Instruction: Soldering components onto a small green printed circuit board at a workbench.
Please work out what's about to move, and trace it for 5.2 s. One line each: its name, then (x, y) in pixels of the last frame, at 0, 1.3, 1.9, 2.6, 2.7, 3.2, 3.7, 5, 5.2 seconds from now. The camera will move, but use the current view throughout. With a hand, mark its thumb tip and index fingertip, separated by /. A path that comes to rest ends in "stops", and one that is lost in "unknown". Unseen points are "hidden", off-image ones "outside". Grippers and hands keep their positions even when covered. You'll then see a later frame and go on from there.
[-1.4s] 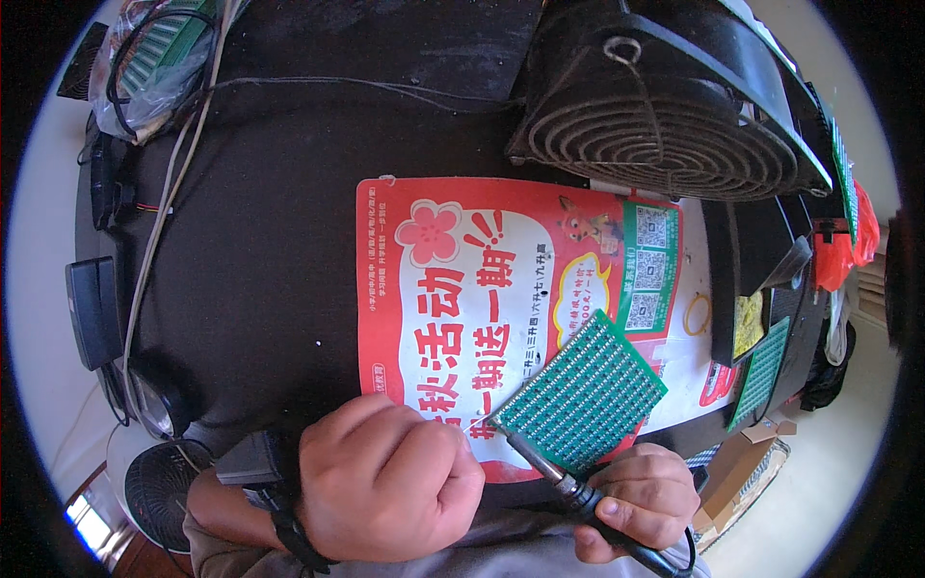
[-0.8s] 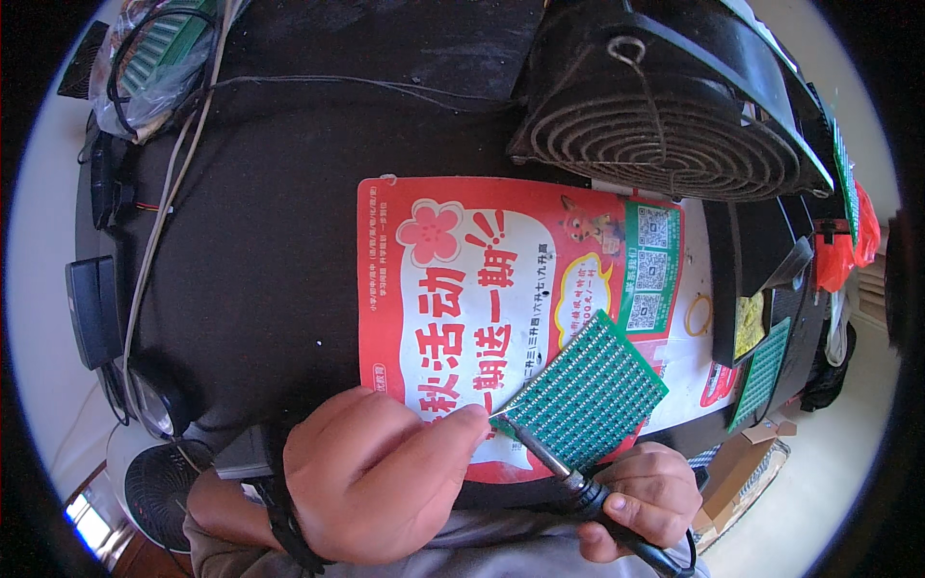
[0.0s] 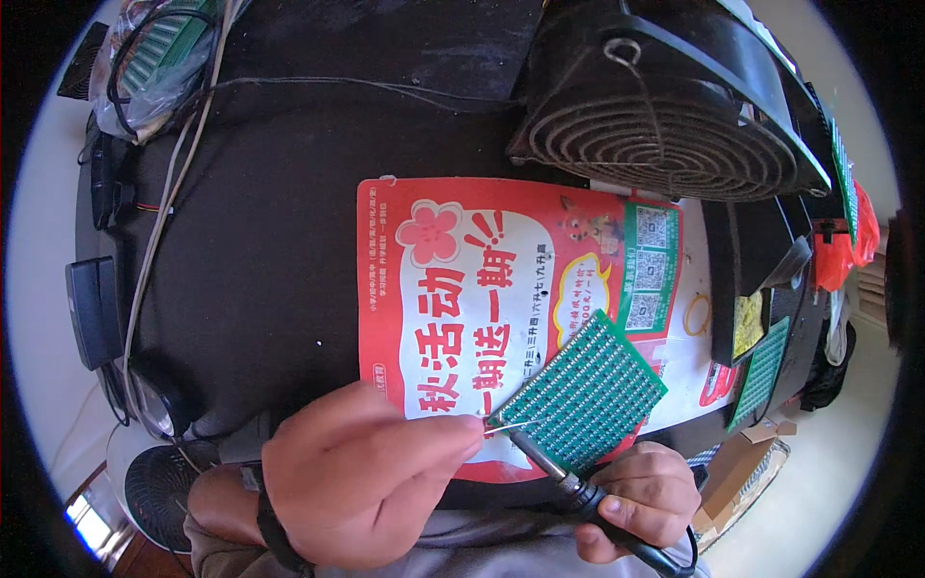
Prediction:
black-handled soldering iron: (584, 496) (793, 365) (613, 487) (614, 481) (615, 481) (627, 492) (617, 485) (613, 494) (611, 492)
thin silver solder wire: (503, 428) (479, 419) (485, 412) (491, 407) (493, 407) (496, 409) (490, 411) stops
left hand: (455, 439)/(456, 433) (448, 425)/(445, 416) (447, 416)/(451, 408) (456, 413)/(457, 402) (456, 411)/(461, 400) (456, 412)/(461, 403) (454, 418)/(458, 408) stops
right hand: (563, 522)/(604, 506) (785, 398)/(811, 391) (606, 529)/(647, 482) (608, 520)/(649, 474) (607, 517)/(647, 474) (618, 523)/(660, 481) (616, 523)/(654, 476) (606, 532)/(650, 487) (602, 529)/(644, 484)

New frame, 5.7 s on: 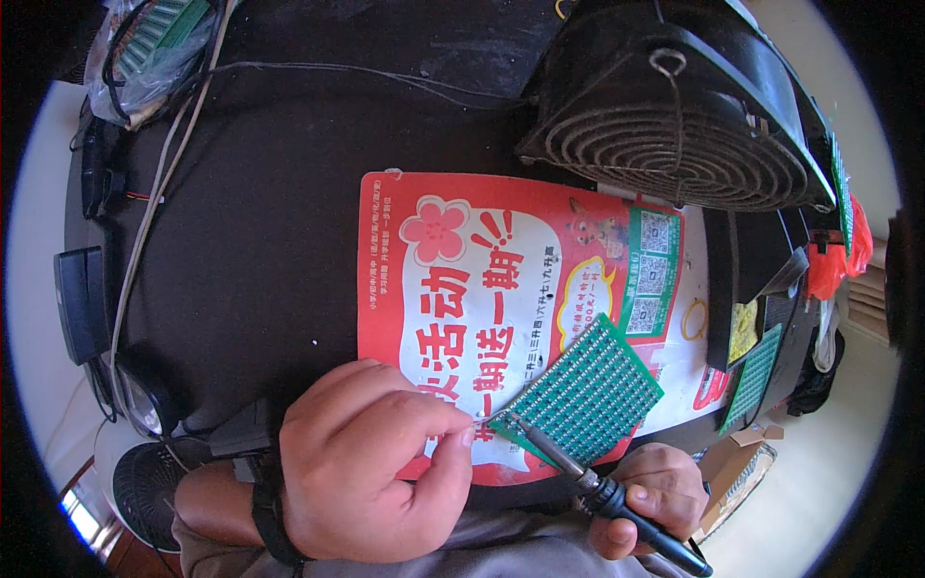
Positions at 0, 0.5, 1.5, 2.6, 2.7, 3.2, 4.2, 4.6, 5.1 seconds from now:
black-handled soldering iron: (604, 496) (599, 492) (700, 481) hidden (879, 203) hidden (748, 391) (749, 410) (659, 474)
green circuit board: (580, 396) (580, 396) (580, 396) (868, 234) (834, 184) (843, 198) stops
green circuit board: (754, 374) (754, 374) (754, 374) (754, 374) (754, 374) (754, 374) (749, 368) (760, 384) (679, 486)
thin silver solder wire: (487, 422) (488, 418) (485, 418) hidden hidden hidden (329, 406) (252, 409) (389, 482)
left hand: (452, 425)/(460, 423) (453, 427)/(461, 425) (450, 423)/(436, 418) (398, 333)/(392, 339) (400, 340)/(393, 342) (413, 367)/(401, 372) (271, 431)/(268, 433) (185, 447)/(187, 438) unknown
right hand: (594, 529)/(635, 488) (600, 529)/(639, 492) (630, 527)/(677, 496) (840, 289)/(891, 268) (829, 224)/(867, 189) (841, 256)/(882, 228) (691, 401)/(737, 390) (705, 421)/(739, 408) (610, 473)/(620, 486)

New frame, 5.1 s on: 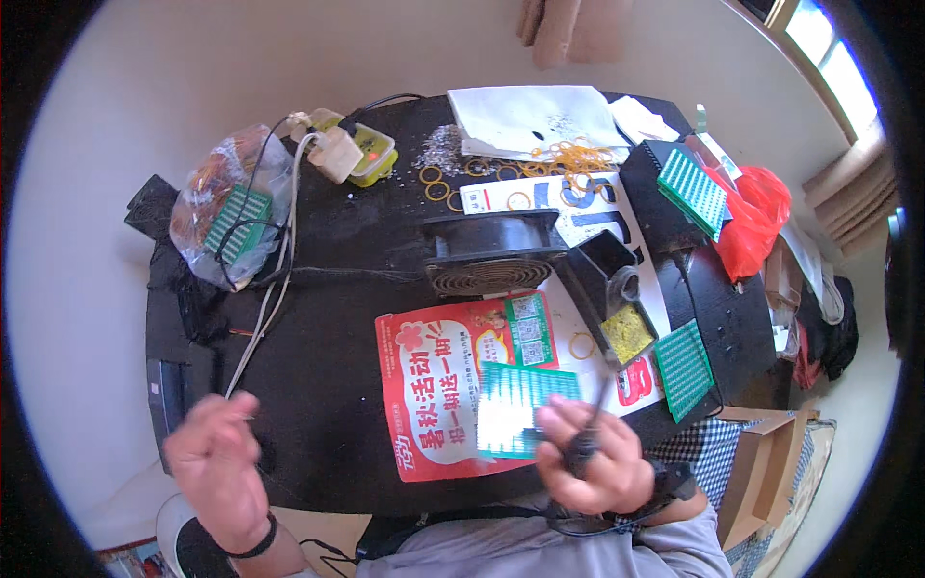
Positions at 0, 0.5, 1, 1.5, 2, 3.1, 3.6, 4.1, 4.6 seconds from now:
black-handled soldering iron: (584, 444) (601, 400) (637, 420) (606, 440) (617, 436) (602, 444) (601, 444) stops
green circuit board: (529, 410) (458, 402) (473, 402) (481, 401) (489, 398) stops
thin silver solder wire: (387, 407) (441, 425) (504, 422) (510, 417) (518, 421) stops
left hand: (220, 424)/(233, 391) (386, 419)/(396, 418) (484, 437)/(482, 431) (473, 453)/(473, 439) (477, 443)/(480, 430) (478, 449)/(485, 431) stops
right hand: (548, 451)/(547, 451) (568, 469)/(568, 412) (651, 437)/(659, 403) (597, 462)/(624, 423) (627, 452)/(634, 422) (595, 460)/(616, 431) (594, 460)/(616, 432) (592, 460)/(613, 435) (590, 465)/(612, 442)

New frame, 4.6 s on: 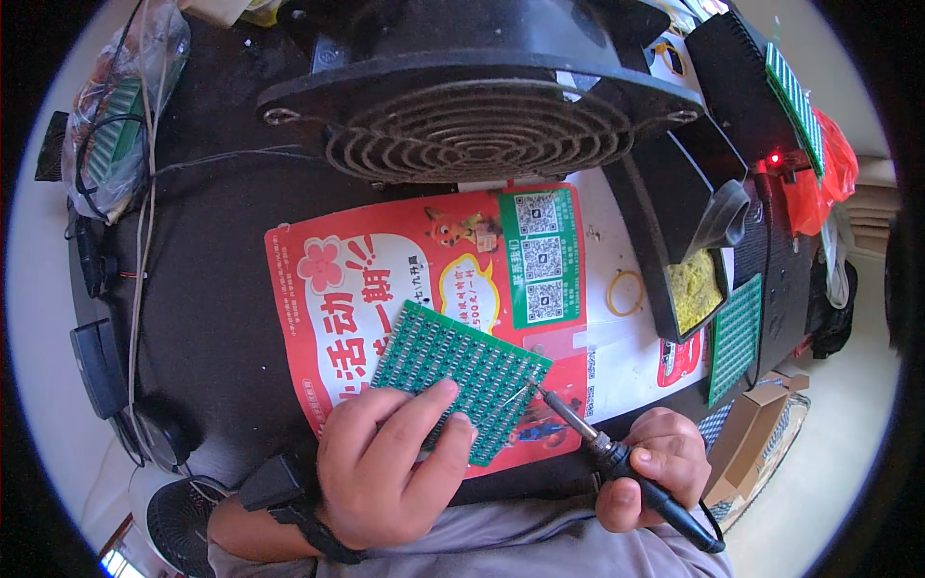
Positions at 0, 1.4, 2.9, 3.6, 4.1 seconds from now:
thin silver solder wire: (507, 403) (504, 414) hidden hidden (482, 404)
left hand: (448, 441)/(460, 421) (456, 439)/(466, 419) (441, 444)/(443, 434) unknown
right hand: (602, 477)/(641, 456) (597, 489)/(629, 473) (604, 499)/(656, 464) (584, 479)/(651, 442) (585, 473)/(634, 449)

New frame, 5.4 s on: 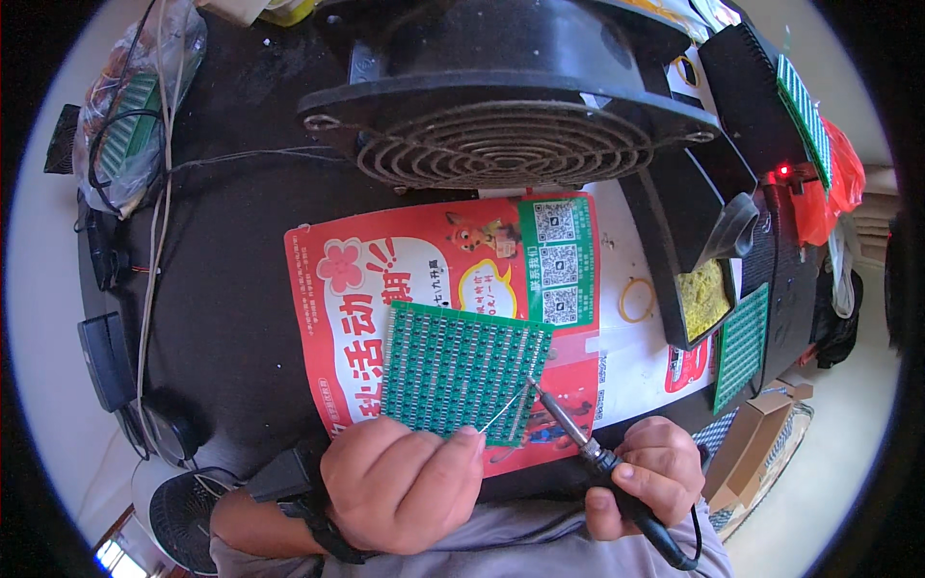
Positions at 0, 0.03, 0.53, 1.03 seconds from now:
black-handled soldering iron: (607, 465) (607, 465) (600, 471) (593, 481)
right hand: (587, 485)/(614, 472) (586, 485)/(614, 471) (584, 490)/(609, 480) (578, 495)/(606, 492)

